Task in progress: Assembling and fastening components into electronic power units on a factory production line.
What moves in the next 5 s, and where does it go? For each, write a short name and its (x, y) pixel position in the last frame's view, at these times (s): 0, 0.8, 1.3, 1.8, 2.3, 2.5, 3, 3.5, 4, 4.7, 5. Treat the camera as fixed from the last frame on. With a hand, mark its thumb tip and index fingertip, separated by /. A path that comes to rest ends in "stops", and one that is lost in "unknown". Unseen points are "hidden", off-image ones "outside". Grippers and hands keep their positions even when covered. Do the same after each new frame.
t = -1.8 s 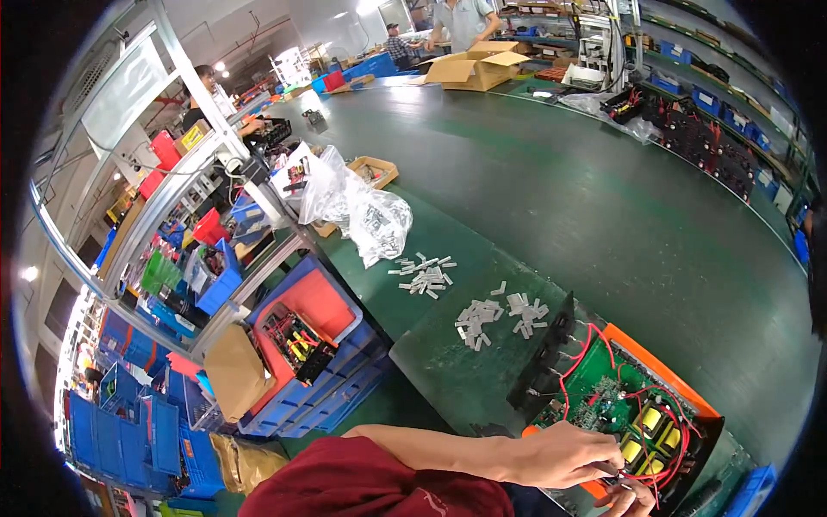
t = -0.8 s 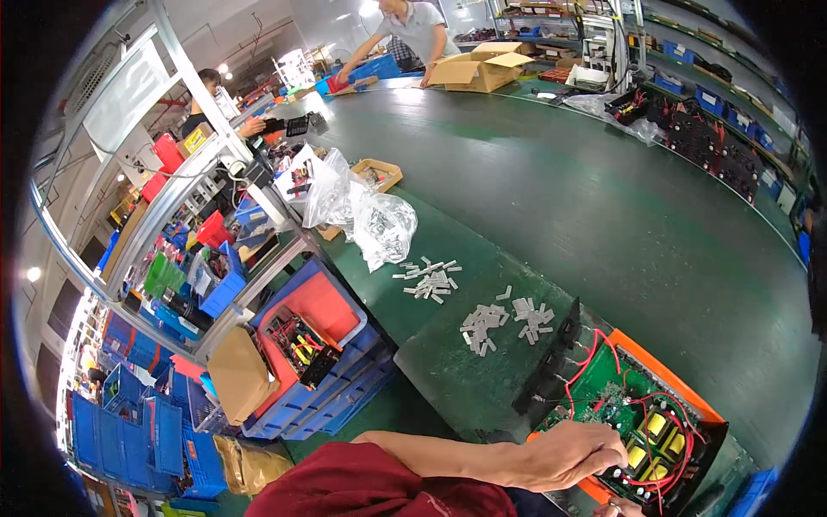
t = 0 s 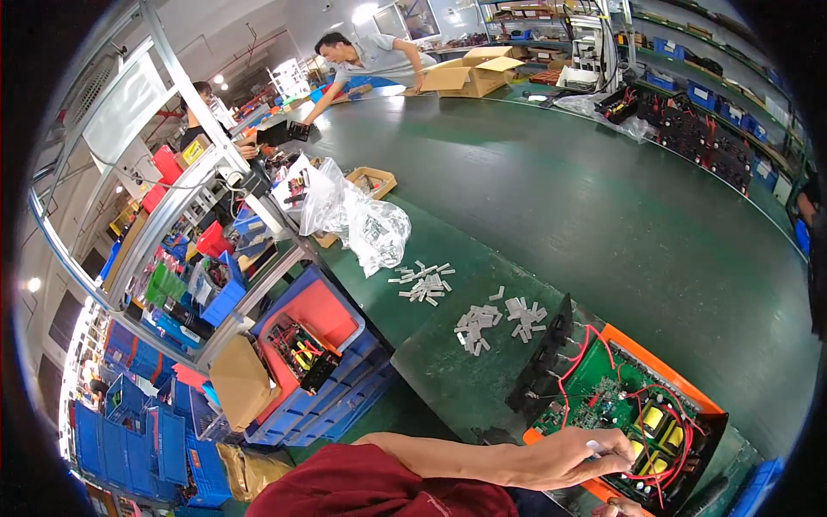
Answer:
metal tweezers: (601, 452) (618, 463) (625, 470) (629, 478) (624, 470) (623, 473) (621, 482) (603, 479) (603, 490) (614, 502) (610, 503)
black electric screwdriver: (704, 496) (704, 496) (704, 496) (704, 496) (704, 496) (704, 496) (704, 496) (704, 496) (704, 496) (683, 515) outside
small metal clamp strip: hidden hidden hidden hidden outside outside (614, 516) (615, 515) (634, 493) (638, 495) hidden
left hand: (615, 467)/(621, 462) (611, 471)/(624, 462) (620, 491)/(631, 477) (623, 499)/(633, 485) (618, 491)/(626, 477) unknown
right hand: (614, 506)/(615, 508) (611, 511)/(620, 506) outside outside outside outside/(617, 516) outside/(618, 516) outside/(617, 514) outside outside outside

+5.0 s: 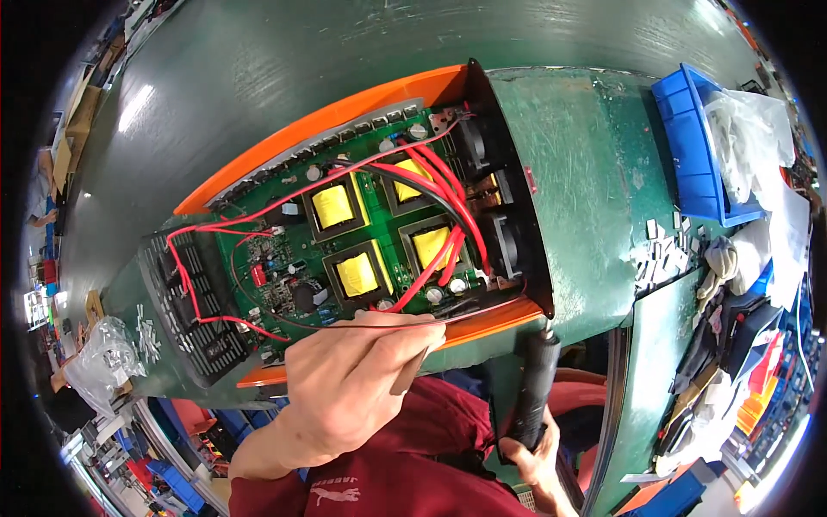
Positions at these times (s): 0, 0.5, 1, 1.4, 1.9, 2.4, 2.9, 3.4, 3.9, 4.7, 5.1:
metal tweezers: (416, 362) (418, 355) (415, 355) (417, 354) (419, 355) (475, 333) (447, 356) (452, 368) (437, 365) (204, 397) (208, 373)
black electric screwdriver: (534, 392) (497, 403) (494, 399) (500, 404) (496, 401) (516, 378) (500, 397) (489, 410) (487, 407) (534, 374) (568, 367)
left hand: (423, 344)/(429, 327) (435, 337)/(437, 323) (433, 334)/(434, 321) (433, 339)/(438, 320) (435, 337)/(440, 318) (479, 339)/(479, 325) (442, 357)/(434, 326) (428, 341)/(422, 335) (414, 351)/(416, 331) (222, 383)/(203, 372) (229, 355)/(213, 340)
right hand: (495, 444)/(511, 420) (514, 436)/(497, 411) (511, 430)/(503, 403) (526, 433)/(501, 409) (522, 428)/(499, 406) (515, 449)/(497, 428) (480, 446)/(484, 418) (519, 436)/(476, 424) (521, 412)/(455, 418) (514, 413)/(517, 370) (542, 392)/(545, 373)

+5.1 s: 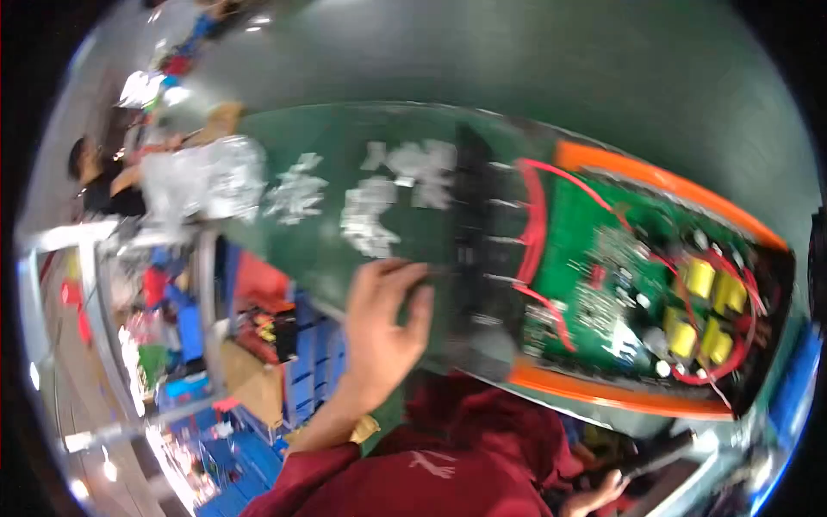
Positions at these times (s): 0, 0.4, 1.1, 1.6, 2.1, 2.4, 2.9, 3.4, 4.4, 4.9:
metal tweezers: (432, 324) (411, 288) stops
black electric screwdriver: (646, 461) (648, 443) (583, 435) (557, 436) (555, 443) (555, 442) (549, 445) (545, 446) stops
small metal clamp strip: hidden (357, 210) (508, 293) (632, 369) (615, 361) (613, 364) hidden hidden hidden hidden
left hand: (409, 295)/(406, 271) (365, 221)/(356, 204) (404, 216)/(406, 217) (613, 367)/(618, 357) (591, 362)/(594, 355) (583, 366)/(592, 354) (576, 368)/(592, 359) (577, 368)/(593, 360) (577, 364)/(583, 359) (578, 367)/(583, 359)
right hand: (612, 468)/(615, 453) (616, 450)/(612, 437) (547, 460)/(563, 440) (530, 467)/(551, 443) (564, 482)/(551, 444) (563, 480)/(548, 445) (575, 477)/(529, 452) (574, 478)/(521, 453) (572, 483)/(529, 450) (563, 484)/(525, 455)

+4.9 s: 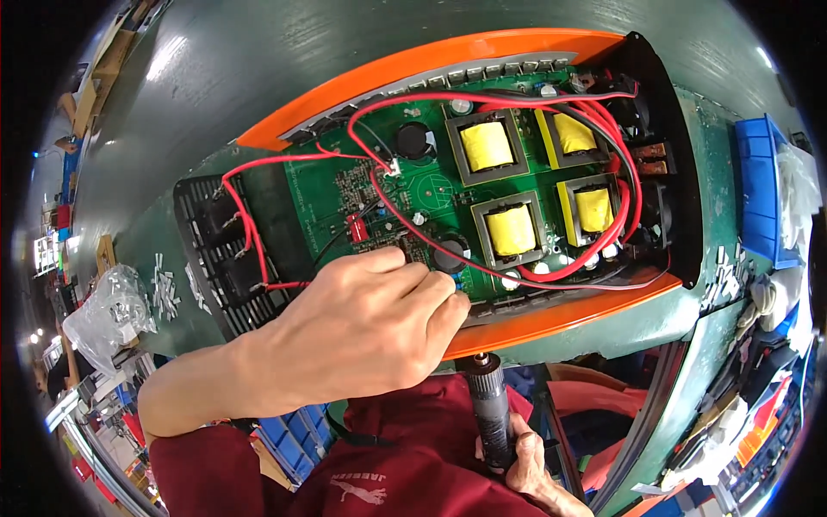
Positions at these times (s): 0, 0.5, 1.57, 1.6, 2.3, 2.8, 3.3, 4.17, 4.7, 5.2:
black electric screwdriver: (490, 408) (492, 410) (492, 418) (492, 418) (574, 390) (589, 365) (595, 350) (579, 368) (490, 395) (486, 392)
small metal clamp strip: hidden hidden hidden hidden hidden hidden hidden (166, 246) (223, 277) (446, 290)
left hand: (425, 323)/(420, 313) (416, 336)/(436, 311) (428, 353)/(448, 322) (429, 353)/(449, 322) (402, 367)/(413, 343) (209, 305)/(197, 293) (169, 250)/(159, 234) (163, 258)/(161, 252) (219, 296)/(211, 266) (421, 303)/(426, 285)
right hand: (526, 439)/(480, 420) (530, 438)/(483, 427) (522, 422)/(459, 427) (522, 418)/(457, 429) (540, 427)/(548, 387) (556, 403)/(563, 370) (558, 394)/(563, 363) (538, 401)/(549, 372) (512, 432)/(495, 396) (498, 426)/(492, 394)

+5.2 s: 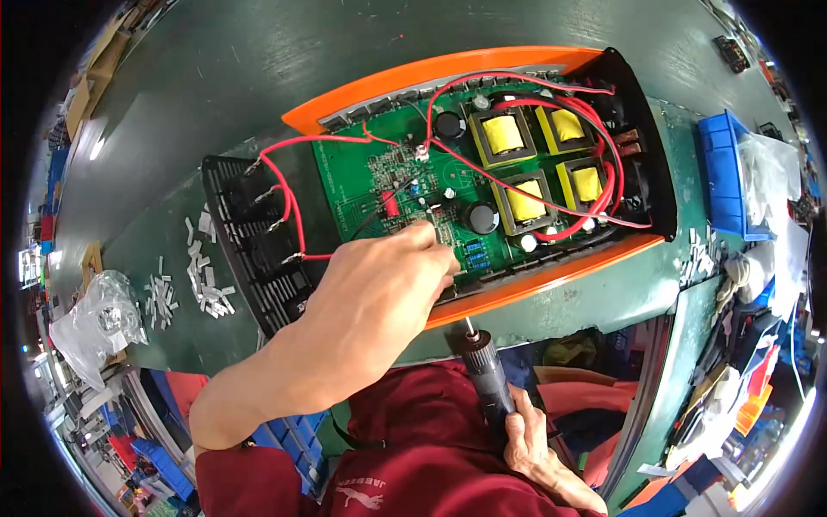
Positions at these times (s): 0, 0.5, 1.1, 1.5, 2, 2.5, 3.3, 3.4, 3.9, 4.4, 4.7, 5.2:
black electric screwdriver: (490, 383) (488, 393) (489, 395) (490, 401) (535, 374) (503, 371) (477, 367) (475, 367) (458, 379) (461, 383) (459, 393) (499, 390)
small metal clamp strip: hidden hidden hidden hidden hidden hidden hidden hidden (395, 296) (415, 284) (415, 291) hidden
left hand: (436, 287)/(440, 269) (423, 299)/(448, 279) (420, 302)/(448, 283) (427, 308)/(451, 288) (160, 284)/(154, 268) (168, 273)/(162, 258) (143, 257)/(137, 249) (134, 257)/(128, 243) (370, 306)/(377, 284) (391, 291)/(394, 280) (391, 301)/(401, 290) (423, 311)/(412, 309)
right hand: (505, 413)/(495, 385) (522, 419)/(479, 412) (520, 417)/(474, 413) (521, 399)/(455, 421) (543, 392)/(522, 399) (523, 397)/(499, 386) (499, 395)/(485, 372) (498, 397)/(485, 374) (489, 412)/(471, 381) (492, 414)/(464, 386) (491, 418)/(455, 407) (517, 394)/(476, 402)

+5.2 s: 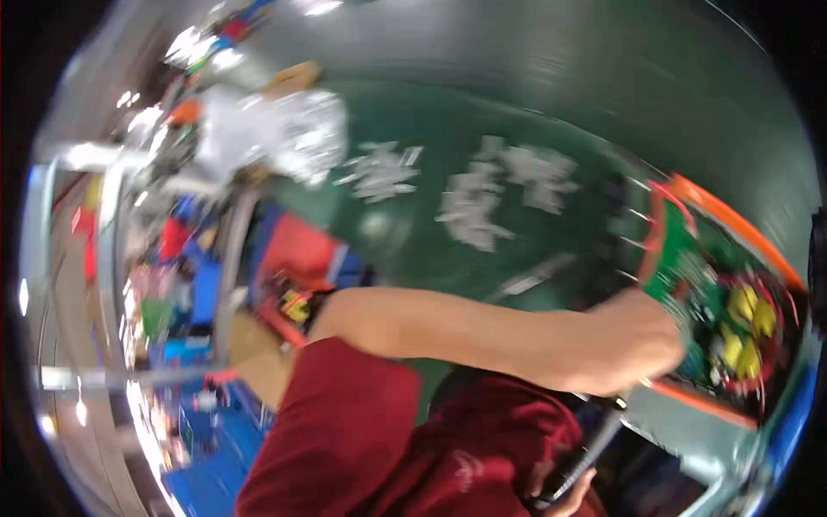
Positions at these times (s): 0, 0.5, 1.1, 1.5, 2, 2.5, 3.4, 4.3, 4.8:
orange power unit with open circuit board: (711, 304) (711, 304) (711, 304) (711, 304) (711, 304) (709, 257) (690, 293) (683, 313) (683, 313)
black electric screwdriver: (581, 459) (596, 457) (552, 451) (589, 473) (682, 476) (721, 443) (749, 431) hidden hidden
left hand: (629, 371)/(625, 364) (640, 368)/(638, 358) (608, 356)/(627, 353) (753, 331)/(760, 328) (746, 373)/(763, 341) (790, 262)/(789, 218) (659, 160)/(617, 161) (580, 291)/(600, 274) (538, 357)/(553, 347)
right hand: (593, 470)/(557, 456) (609, 474)/(558, 478) (574, 469)/(523, 442) (597, 493)/(567, 479) (649, 485)/(673, 480) (691, 472)/(713, 469) (728, 428)/(760, 417) (718, 372)/(727, 360) (668, 438)/(700, 416)

